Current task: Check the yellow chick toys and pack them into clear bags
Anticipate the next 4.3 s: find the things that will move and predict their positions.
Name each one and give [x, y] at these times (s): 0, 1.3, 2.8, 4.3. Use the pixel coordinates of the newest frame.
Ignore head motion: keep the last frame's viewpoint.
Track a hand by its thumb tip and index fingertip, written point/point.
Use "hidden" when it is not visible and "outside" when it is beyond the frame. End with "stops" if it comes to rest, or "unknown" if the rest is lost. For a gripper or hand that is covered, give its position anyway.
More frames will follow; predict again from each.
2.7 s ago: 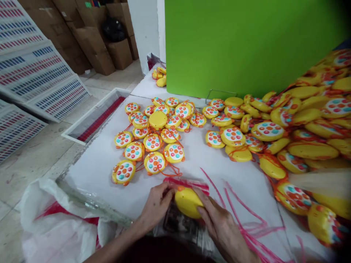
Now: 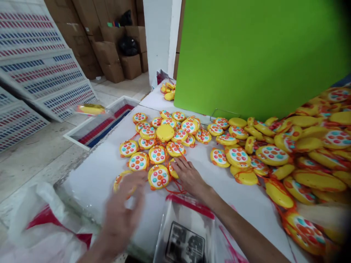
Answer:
yellow chick toy: [175, 167] [210, 255] [190, 247] [193, 250]
clear bag with pink strip: [186, 232] [191, 228] [190, 235] [192, 240]
left hand: [140, 189]/[144, 182] [190, 225]/[193, 225] [180, 210]/[183, 212] [179, 214]/[180, 220]
right hand: [185, 177]/[172, 164] outside/[203, 230] [195, 221]/[188, 220] unknown

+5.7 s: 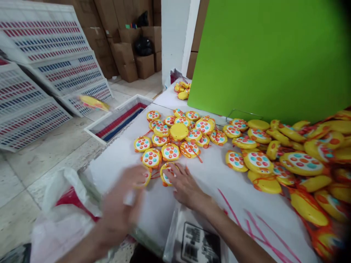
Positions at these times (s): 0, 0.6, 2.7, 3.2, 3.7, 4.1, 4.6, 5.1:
yellow chick toy: [168, 174] [220, 205] hidden hidden [204, 245] [203, 256] [207, 253] [208, 253]
right hand: [180, 188]/[165, 171] [223, 214]/[220, 192] unknown

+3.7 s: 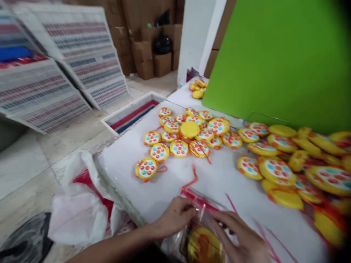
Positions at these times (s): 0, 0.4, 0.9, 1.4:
yellow chick toy: [204, 245] [201, 256] [205, 254] [206, 253]
clear bag with pink strip: [197, 230] [199, 236] [204, 241] [204, 240]
right hand: [215, 221]/[210, 214] [204, 210]/[197, 210] [274, 243]/[272, 244] [220, 211]/[215, 215]

